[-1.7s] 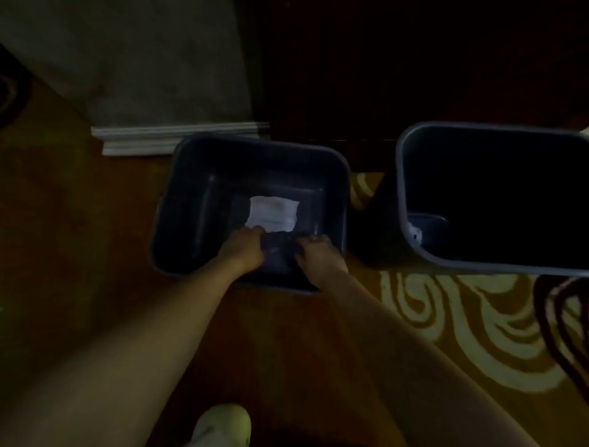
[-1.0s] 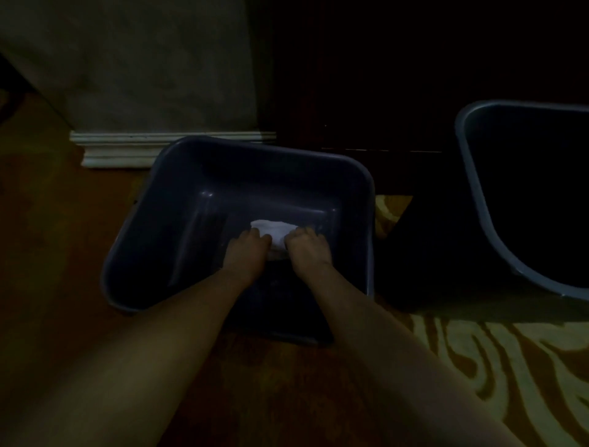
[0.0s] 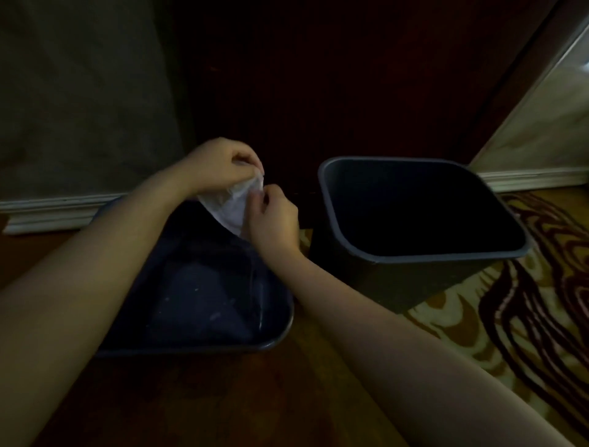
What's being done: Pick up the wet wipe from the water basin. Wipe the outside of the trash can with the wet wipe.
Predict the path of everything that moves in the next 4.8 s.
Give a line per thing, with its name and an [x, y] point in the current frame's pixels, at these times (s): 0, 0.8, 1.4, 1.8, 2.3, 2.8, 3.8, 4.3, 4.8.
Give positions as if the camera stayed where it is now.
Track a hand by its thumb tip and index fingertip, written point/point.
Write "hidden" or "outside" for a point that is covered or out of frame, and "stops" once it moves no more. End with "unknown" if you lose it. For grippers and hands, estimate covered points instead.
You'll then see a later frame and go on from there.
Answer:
white wet wipe: [234, 205] [504, 224] [494, 326] [485, 304] [473, 205] [491, 316] [488, 347] [466, 223] [515, 316]
gray plastic trash can: [410, 230] [410, 230] [376, 242] [361, 233] [401, 284] [383, 268] [386, 274] [381, 280] [403, 259]
left hand: [258, 170]/[268, 174] [531, 169]/[537, 170] [441, 265]/[447, 263] [428, 208]/[436, 199] [426, 217]/[438, 216] [405, 207]/[416, 206] [402, 208]/[414, 207] [402, 219]/[423, 217] [419, 220]/[440, 203]
right hand: [256, 188]/[254, 202] [563, 189]/[542, 190] [521, 320]/[514, 309] [497, 308]/[496, 285] [441, 227]/[453, 199] [461, 321]/[478, 306] [482, 360]/[488, 344] [455, 243]/[460, 221] [510, 322]/[520, 311]

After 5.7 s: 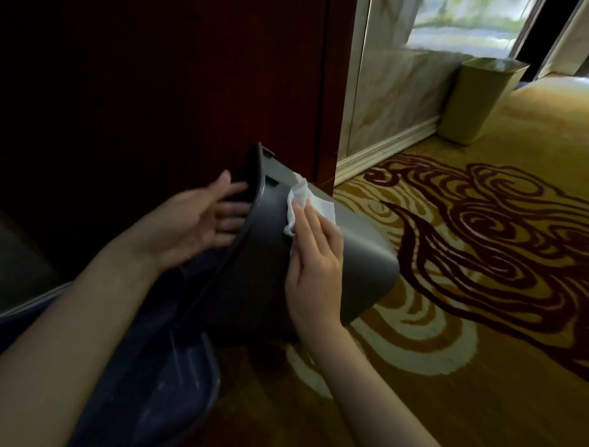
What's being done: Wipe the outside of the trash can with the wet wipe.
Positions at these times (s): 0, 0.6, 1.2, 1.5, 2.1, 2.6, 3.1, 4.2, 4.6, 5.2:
white wet wipe: [306, 203] [392, 258] [330, 214] [396, 230] [270, 210] [334, 218] [323, 190] [372, 248] [419, 270] [333, 250]
gray plastic trash can: [281, 258] [305, 258] [358, 257] [339, 259] [330, 268] [327, 270] [327, 276] [325, 305] [341, 328] [335, 288]
left hand: [231, 179]/[253, 185] [289, 181]/[296, 184] [298, 207]/[312, 198] [273, 218]/[283, 206] [248, 230]/[266, 230] [261, 229]/[265, 235] [258, 261]/[269, 234] [246, 214]/[260, 237] [263, 262]/[269, 258] [269, 282]/[271, 260]
right hand: [298, 239]/[302, 199] [389, 273]/[396, 256] [321, 242]/[318, 211] [391, 246]/[393, 229] [269, 216]/[262, 226] [338, 233]/[327, 223] [330, 200]/[321, 191] [379, 257]/[372, 238] [431, 283]/[424, 265] [338, 263]/[328, 253]

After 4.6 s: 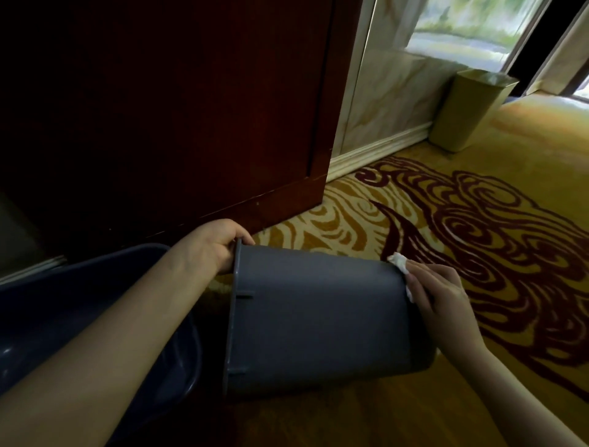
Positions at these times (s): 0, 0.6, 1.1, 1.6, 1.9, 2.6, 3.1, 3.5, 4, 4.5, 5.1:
white wet wipe: [400, 265] [322, 242] [290, 274] [371, 258] [267, 246] [375, 246] [398, 248] [294, 200] [373, 217] [417, 245] [372, 248]
gray plastic trash can: [324, 315] [321, 278] [317, 286] [311, 289] [317, 287] [311, 287] [315, 283] [316, 264] [315, 267] [318, 272] [317, 273]
left hand: [254, 249]/[260, 246] [258, 269]/[262, 248] [247, 269]/[267, 269] [248, 254]/[263, 256] [249, 249]/[261, 246] [246, 212]/[253, 220] [246, 206]/[259, 209] [249, 211]/[260, 206] [244, 215]/[263, 217] [256, 195]/[265, 202] [257, 207]/[264, 209]
right hand: [410, 278]/[405, 262] [326, 254]/[317, 245] [290, 303]/[283, 274] [378, 268]/[374, 255] [271, 264]/[262, 250] [380, 253]/[376, 244] [403, 259]/[402, 244] [296, 223]/[294, 197] [372, 236]/[375, 214] [426, 248]/[424, 233] [375, 270]/[375, 245]

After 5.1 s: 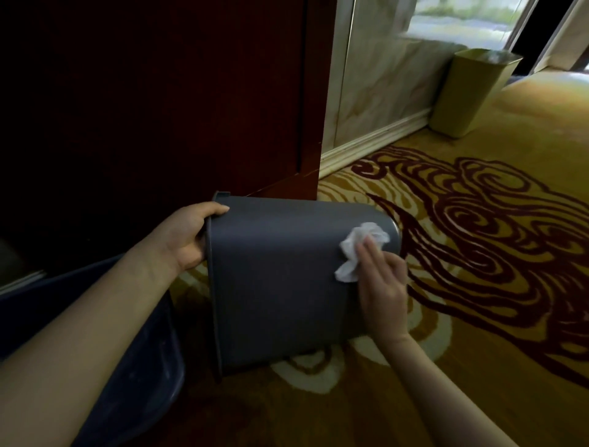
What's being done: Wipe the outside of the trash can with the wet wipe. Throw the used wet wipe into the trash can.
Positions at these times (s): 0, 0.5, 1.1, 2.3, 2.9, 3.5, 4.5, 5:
white wet wipe: [358, 246] [385, 242] [308, 226] [282, 230] [322, 222] [403, 280] [387, 275] [339, 287]
gray plastic trash can: [299, 277] [296, 242] [302, 252] [317, 282] [316, 297] [309, 294] [293, 269] [271, 225]
left hand: [231, 208]/[239, 211] [240, 238]/[239, 217] [248, 253]/[249, 241] [232, 212]/[260, 233] [237, 224]/[254, 240] [261, 257]/[262, 259] [245, 243]/[248, 242] [258, 238]/[265, 245]
right hand: [363, 270]/[362, 242] [396, 241]/[399, 223] [314, 241]/[310, 218] [292, 252]/[280, 238] [326, 241]/[316, 229] [404, 288]/[397, 294] [386, 283]/[376, 286] [342, 284]/[336, 284]

